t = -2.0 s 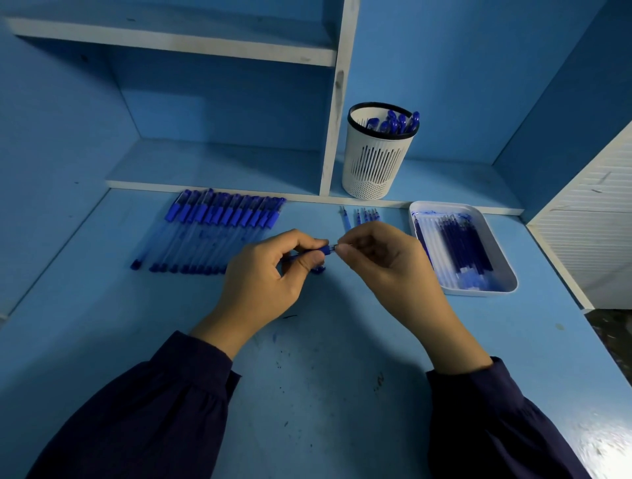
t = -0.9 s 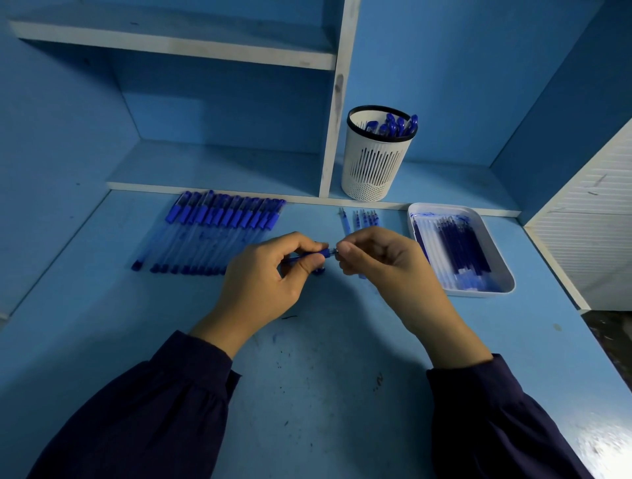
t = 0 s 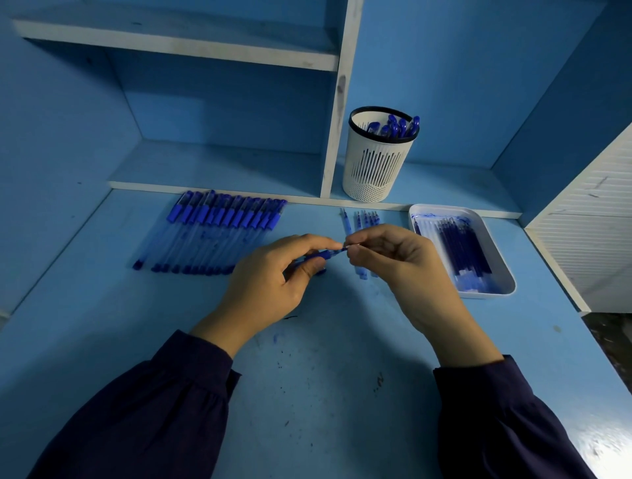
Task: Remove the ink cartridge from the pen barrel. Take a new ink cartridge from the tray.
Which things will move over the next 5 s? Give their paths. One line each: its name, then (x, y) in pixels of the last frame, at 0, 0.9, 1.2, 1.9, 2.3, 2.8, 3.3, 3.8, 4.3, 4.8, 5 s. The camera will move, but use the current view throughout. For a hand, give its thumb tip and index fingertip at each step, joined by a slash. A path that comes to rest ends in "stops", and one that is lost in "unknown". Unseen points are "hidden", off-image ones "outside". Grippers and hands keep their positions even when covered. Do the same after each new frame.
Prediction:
clear pen barrel with blue grip: (309, 259) (297, 246) (300, 249) (305, 250) (306, 255) (302, 242) (301, 231) (317, 235) (334, 229) stops
small silver pen tip cone: (349, 247) (329, 280) (323, 290) stops
nearly empty ink cartridge: (339, 251) (331, 229) (336, 232) (351, 229) (374, 224) (364, 231) (350, 228) (370, 243) stops
left hand: (318, 259)/(337, 244) (307, 243)/(322, 223) (311, 246)/(326, 230) (315, 251)/(333, 235) (319, 254)/(335, 234) (309, 243)/(316, 210) (308, 238)/(308, 226) (321, 238)/(323, 226) (336, 231)/(343, 219) stops
right hand: (351, 250)/(349, 242) (316, 295)/(321, 286) (340, 257)/(339, 243) (376, 225)/(382, 202) (385, 224)/(380, 212) (366, 229)/(356, 221) (341, 223)/(338, 216) (391, 210)/(386, 208) (432, 252)/(418, 245) (438, 254)/(426, 249) (438, 247)/(428, 245)

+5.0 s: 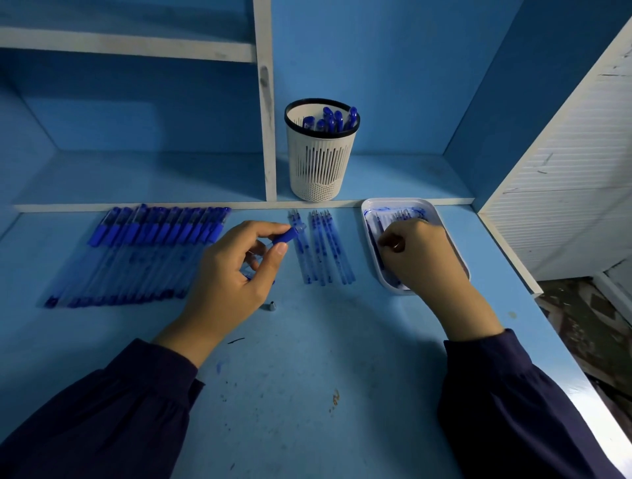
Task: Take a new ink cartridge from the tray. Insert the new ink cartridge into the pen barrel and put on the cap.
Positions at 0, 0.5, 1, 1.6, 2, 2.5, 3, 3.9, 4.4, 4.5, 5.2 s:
clear pen barrel with blue grip: (278, 239) (280, 239) (284, 243) (282, 243) (274, 246) (251, 251) (242, 253) (260, 270) stops
small silver pen tip cone: (271, 305) (271, 305) (271, 305) (271, 305) (271, 305) (271, 305) (280, 290) (297, 261) stops
full blue ink cartridge: (381, 232) (379, 208) (352, 220) (332, 218) (307, 231) (288, 235) (274, 238) hidden hidden hidden hidden
left hand: (281, 243)/(288, 227) (281, 242)/(287, 227) (284, 247)/(289, 232) (282, 246)/(288, 231) (277, 249)/(283, 233) (256, 253)/(264, 234) (245, 254)/(254, 237) (264, 270)/(278, 255) stops
right hand: (391, 244)/(382, 241) (379, 208)/(381, 200) (353, 216)/(360, 213) (333, 225)/(332, 208) (327, 227)/(330, 219) (319, 239)/(306, 232) (279, 285)/(273, 281) (294, 266)/(293, 256) (299, 259)/(300, 262) (301, 261)/(299, 254) (294, 267)/(294, 260)

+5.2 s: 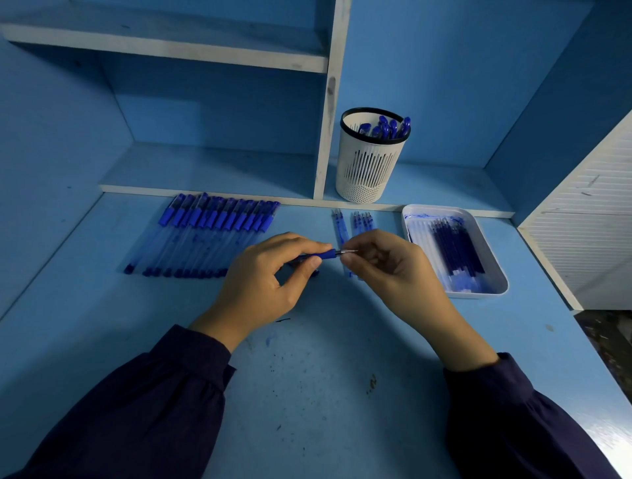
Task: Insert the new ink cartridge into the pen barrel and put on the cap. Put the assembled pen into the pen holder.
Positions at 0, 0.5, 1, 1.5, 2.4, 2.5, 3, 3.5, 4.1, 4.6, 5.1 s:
clear pen barrel with blue grip: (310, 257) (311, 258) (267, 230) (276, 240) (294, 245) (293, 245) (294, 252) (308, 244) (467, 145) (420, 82) (390, 126)
clear pen cap with blue clip: (314, 274) (309, 270) (305, 268) (326, 254) (348, 241) (354, 237) (334, 246) (338, 236) (527, 141) (445, 49) (391, 118)
small silver pen tip cone: (344, 252) (345, 253) (302, 220) (312, 234) (331, 237) (331, 238) (330, 247) hidden hidden hidden hidden
left hand: (314, 257)/(326, 244) (318, 258)/(327, 246) (275, 230)/(282, 218) (286, 241)/(296, 231) (304, 247)/(313, 234) (303, 247)/(310, 235) (302, 252)/(311, 241) (308, 244)/(322, 234) (321, 230)/(325, 208) (322, 229)/(325, 209) (319, 233)/(325, 218)
right hand: (343, 257)/(342, 252) (347, 254)/(346, 253) (309, 275)/(307, 260) (338, 254)/(329, 249) (360, 242)/(357, 230) (366, 238)/(362, 226) (344, 251)/(339, 241) (346, 238)/(341, 229) (534, 149)/(557, 129) (455, 52)/(455, 36) (402, 170)/(401, 157)

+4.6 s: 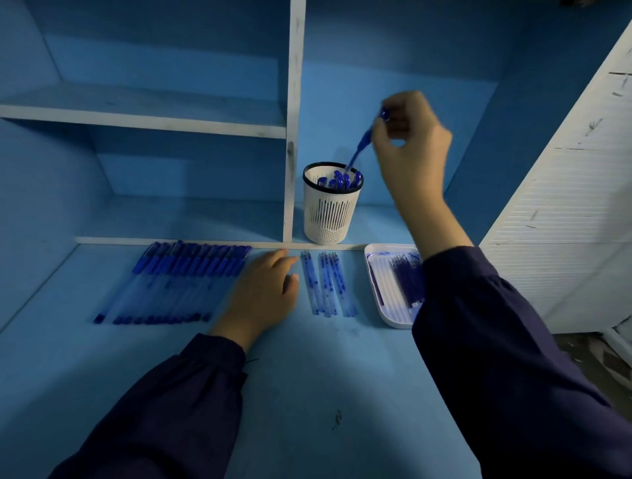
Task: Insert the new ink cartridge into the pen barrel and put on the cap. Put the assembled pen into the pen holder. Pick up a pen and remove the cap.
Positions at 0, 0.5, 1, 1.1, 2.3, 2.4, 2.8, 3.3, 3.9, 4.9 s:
clear pen barrel with blue grip: (361, 146) (343, 179) stops
clear pen cap with blue clip: (377, 122) (344, 173) stops
clear pen barrel with blue grip: (233, 277) (233, 277) (233, 277) (233, 277) (242, 284) (241, 285) (229, 289) (236, 296) (257, 307) (223, 278)
clear pen cap with blue clip: (245, 253) (245, 253) (245, 253) (245, 253) (252, 259) (250, 260) (244, 244) (273, 254) (296, 286) (281, 304)
left hand: (290, 270)/(293, 251) (287, 274)/(294, 260) (200, 275)/(207, 262) (200, 274)/(205, 258) (202, 273)/(207, 252) (204, 269)/(212, 248) (251, 270)/(244, 251) (263, 283)/(267, 259) (277, 305)/(287, 284) (251, 277)/(252, 260)
right hand: (385, 124)/(384, 112) (354, 217)/(354, 205) (245, 282)/(245, 261) (235, 284)/(232, 264) (269, 289)/(258, 283) (269, 288)/(260, 281) (264, 299)/(260, 283) (295, 270)/(297, 246) (303, 278)/(298, 278) (285, 307)/(278, 301)

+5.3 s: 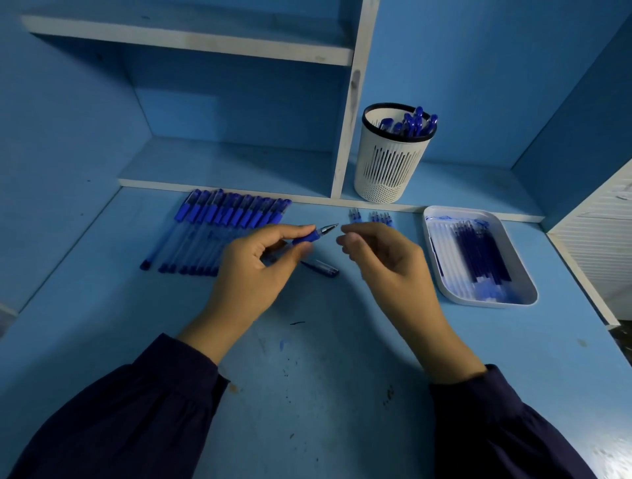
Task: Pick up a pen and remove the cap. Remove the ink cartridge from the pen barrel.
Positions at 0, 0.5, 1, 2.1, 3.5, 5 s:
clear pen barrel with blue grip: (293, 243) (302, 256) (303, 256) (303, 256) (296, 250) (296, 231)
small silver pen tip cone: (328, 229) (337, 251) (338, 251) (338, 251) (319, 294) (319, 294)
nearly empty ink cartridge: hidden hidden hidden hidden (333, 242) (367, 235)
left hand: (309, 246)/(314, 226) (315, 256)/(320, 240) (317, 257)/(322, 240) (315, 257)/(320, 240) (308, 250)/(312, 233) (295, 234)/(304, 210)
right hand: (349, 236)/(342, 235) (346, 247)/(342, 249) (341, 247)/(343, 250) (339, 254)/(338, 246) (346, 259)/(342, 248) (369, 227)/(361, 213)

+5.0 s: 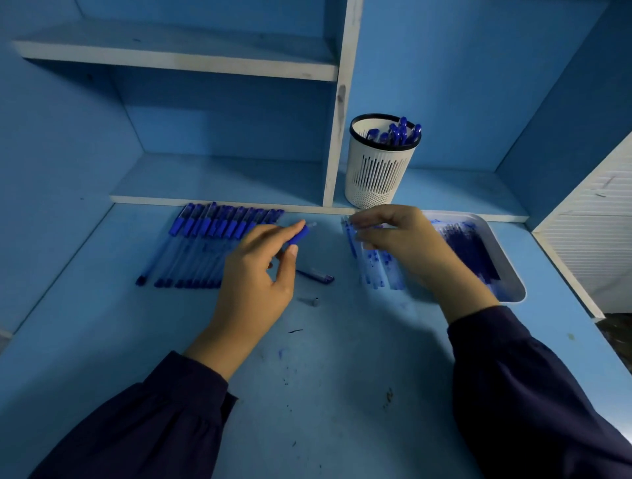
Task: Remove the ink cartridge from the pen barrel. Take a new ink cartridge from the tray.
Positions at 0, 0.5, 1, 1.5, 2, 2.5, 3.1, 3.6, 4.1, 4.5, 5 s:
clear pen barrel with blue grip: (290, 240) (302, 244) (317, 241) (323, 247) (323, 244) (330, 250) (327, 250) (325, 252) (321, 252) (313, 250) (303, 250)
full blue ink cartridge: hidden hidden hidden hidden (446, 254) (395, 223) (406, 217) (371, 229) (359, 234) (347, 238) (335, 239)
left hand: (289, 243)/(297, 220) (297, 246)/(302, 225) (314, 245)/(318, 223) (323, 250)/(327, 225) (324, 248)/(326, 223) (328, 253)/(335, 230) (326, 253)/(333, 229) (324, 255)/(335, 232) (320, 253)/(331, 231) (313, 253)/(323, 231) (303, 251)/(315, 231)
right hand: (361, 234)/(353, 220) (351, 229)/(339, 225) (439, 232)/(434, 235) (439, 261)/(433, 261) (449, 254)/(435, 244) (393, 221)/(403, 218) (398, 220)/(409, 216) (381, 232)/(382, 223) (379, 232)/(378, 223) (375, 233)/(365, 227) (323, 296)/(314, 292)

